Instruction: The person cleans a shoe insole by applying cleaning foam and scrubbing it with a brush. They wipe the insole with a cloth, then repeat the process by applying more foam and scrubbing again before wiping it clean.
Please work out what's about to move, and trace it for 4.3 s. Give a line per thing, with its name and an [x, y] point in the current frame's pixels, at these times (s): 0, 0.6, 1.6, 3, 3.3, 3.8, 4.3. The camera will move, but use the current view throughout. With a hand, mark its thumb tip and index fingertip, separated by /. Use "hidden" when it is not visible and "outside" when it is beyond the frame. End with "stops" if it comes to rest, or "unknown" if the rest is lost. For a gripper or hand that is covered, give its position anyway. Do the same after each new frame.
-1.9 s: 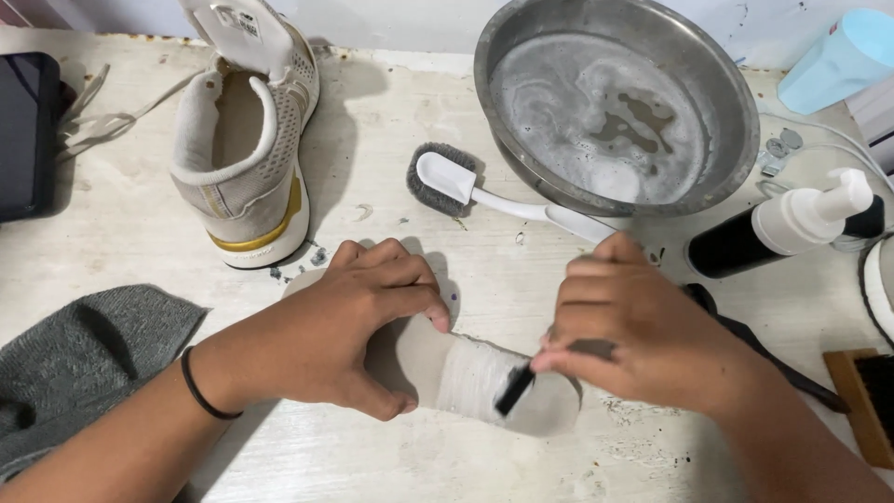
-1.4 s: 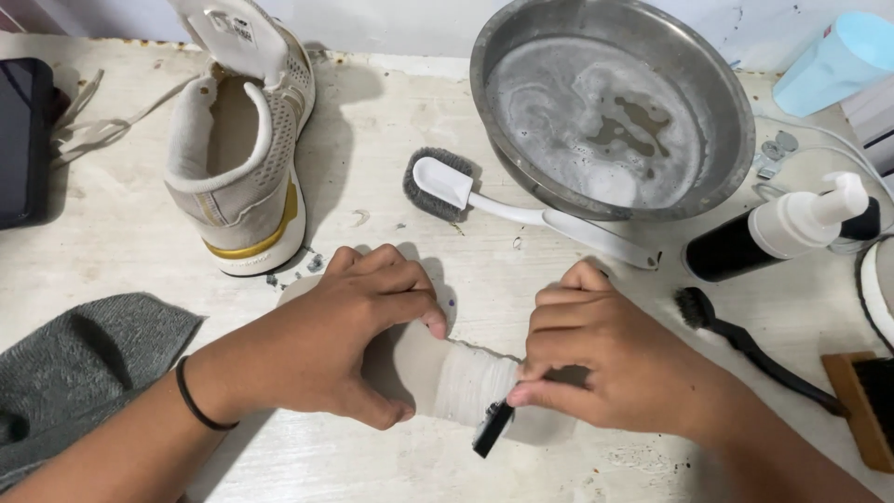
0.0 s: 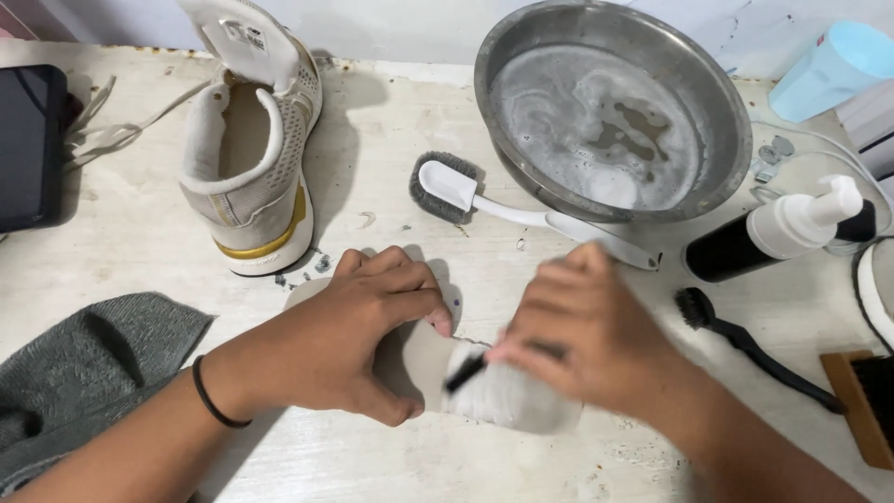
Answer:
beige shoe insole: [430, 363] [429, 364] [428, 365] [421, 362] [426, 364] [421, 362] [425, 381]
small black scrub brush: [524, 348] [498, 381] [511, 364] [519, 352] [531, 314] [515, 347] [531, 334]
left hand: [413, 418]/[445, 342] [409, 418]/[440, 343] [410, 420]/[443, 341] [386, 417]/[426, 332] [385, 417]/[426, 334] [385, 419]/[424, 334] [381, 430]/[434, 346]
right hand: [481, 366]/[516, 355] [482, 375]/[502, 359] [471, 370]/[512, 360] [469, 368]/[505, 359] [488, 336]/[510, 327] [472, 360]/[507, 353] [500, 346]/[529, 339]

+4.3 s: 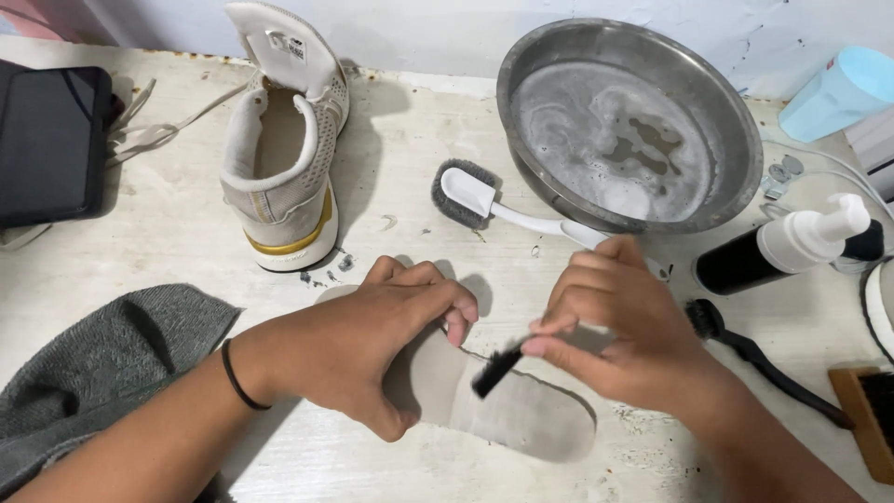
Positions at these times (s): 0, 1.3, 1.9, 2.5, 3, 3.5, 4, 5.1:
small black scrub brush: [548, 337] [521, 362] [529, 356] [537, 352] [526, 390] [530, 402] [542, 393] [561, 337]
left hand: [401, 424]/[453, 345] [405, 420]/[463, 349] [406, 419]/[469, 339] [410, 421]/[466, 347] [420, 423]/[470, 347] [417, 424]/[475, 347] [417, 424]/[466, 349] [416, 422]/[467, 347]
right hand: [517, 347]/[546, 341] [486, 369]/[532, 353] [483, 378]/[526, 364] [497, 367]/[546, 352] [500, 380]/[534, 368] [497, 404]/[540, 386] [503, 404]/[558, 384] [518, 370]/[562, 356]

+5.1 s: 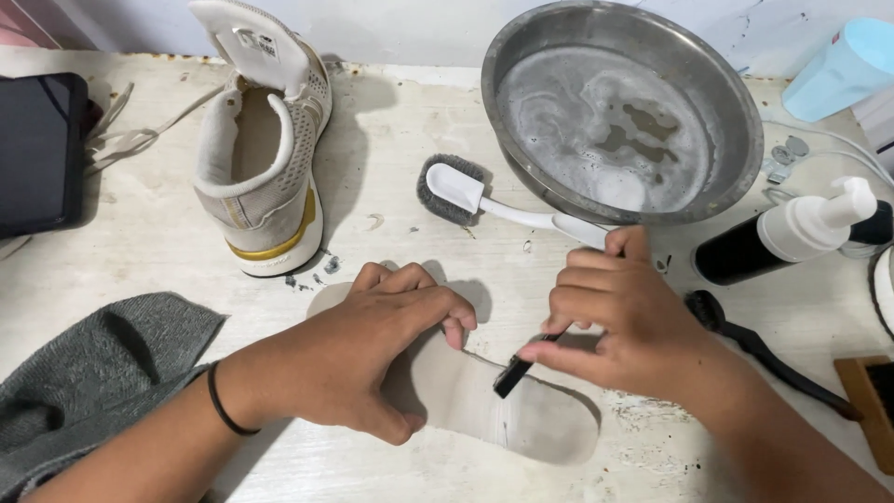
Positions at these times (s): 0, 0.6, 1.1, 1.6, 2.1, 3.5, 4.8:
small black scrub brush: [553, 337] [518, 394] [506, 389] [506, 389] [496, 403] [517, 366] [527, 338]
right hand: [509, 371]/[554, 355] [488, 396]/[528, 380] [472, 392]/[517, 376] [465, 390]/[518, 375] [458, 401]/[507, 384] [479, 365]/[520, 350] [479, 373]/[514, 360]

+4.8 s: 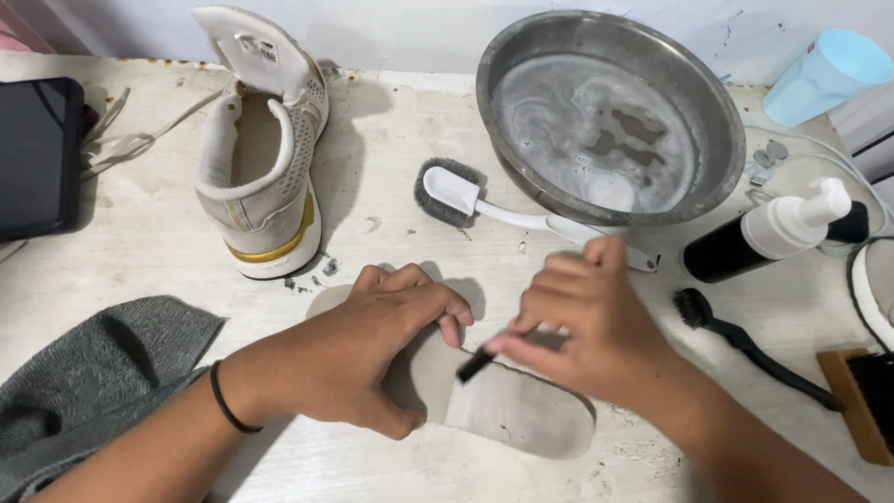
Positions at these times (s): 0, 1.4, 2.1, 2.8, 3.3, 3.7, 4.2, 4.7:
small black scrub brush: [525, 335] [524, 343] [526, 334] [525, 333] [531, 319] [507, 382] [517, 351] [522, 338]
right hand: [478, 370]/[512, 358] [474, 378]/[512, 367] [478, 373]/[509, 362] [478, 373]/[507, 358] [484, 362]/[516, 351] [464, 389]/[516, 378] [473, 378]/[513, 370] [476, 371]/[511, 360]

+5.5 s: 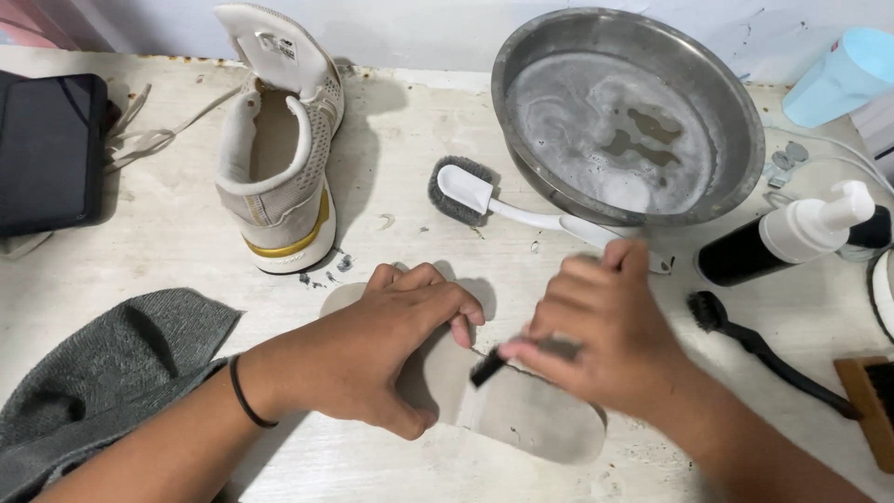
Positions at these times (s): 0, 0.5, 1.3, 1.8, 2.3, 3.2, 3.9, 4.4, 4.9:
small black scrub brush: [538, 344] [526, 363] [516, 384] [515, 379] [526, 352] [513, 399] [508, 404] [516, 383] [529, 351]
right hand: [492, 358]/[540, 351] [493, 361]/[529, 350] [473, 388]/[524, 376] [472, 392]/[523, 382] [482, 383]/[521, 372] [475, 396]/[524, 386] [474, 395]/[520, 382] [473, 386]/[522, 377] [481, 381]/[519, 373]

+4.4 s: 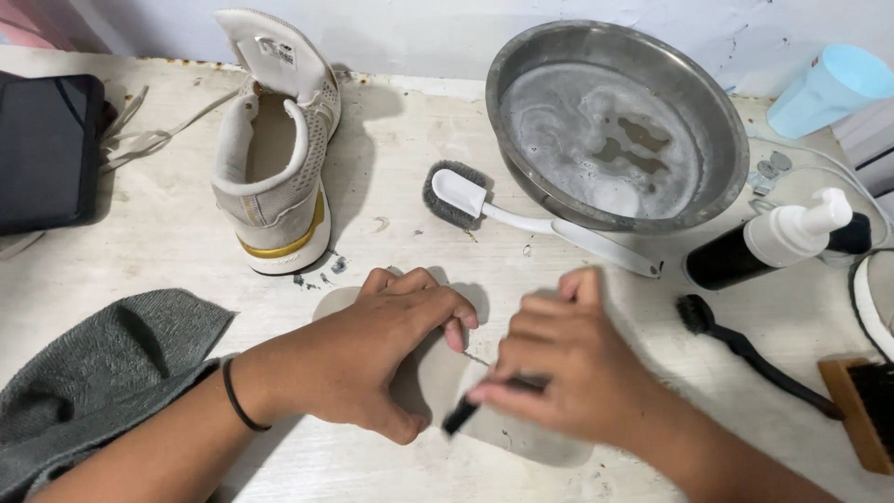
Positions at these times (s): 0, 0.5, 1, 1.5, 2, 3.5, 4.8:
beige shoe insole: [443, 380] [444, 379] [443, 382] [445, 381] [444, 382] [444, 386] [472, 403]
small black scrub brush: [508, 383] [521, 351] [525, 335] [533, 320] [534, 331] [511, 392] [668, 385]
left hand: [413, 427]/[461, 349] [413, 425]/[467, 345] [409, 426]/[466, 347] [410, 426]/[463, 348] [412, 429]/[462, 350] [411, 430]/[467, 346] [422, 495]/[446, 387]
right hand: [466, 386]/[514, 377] [474, 381]/[512, 373] [478, 373]/[506, 360] [482, 361]/[517, 349] [482, 354]/[525, 353] [479, 383]/[512, 371] [681, 391]/[668, 363]

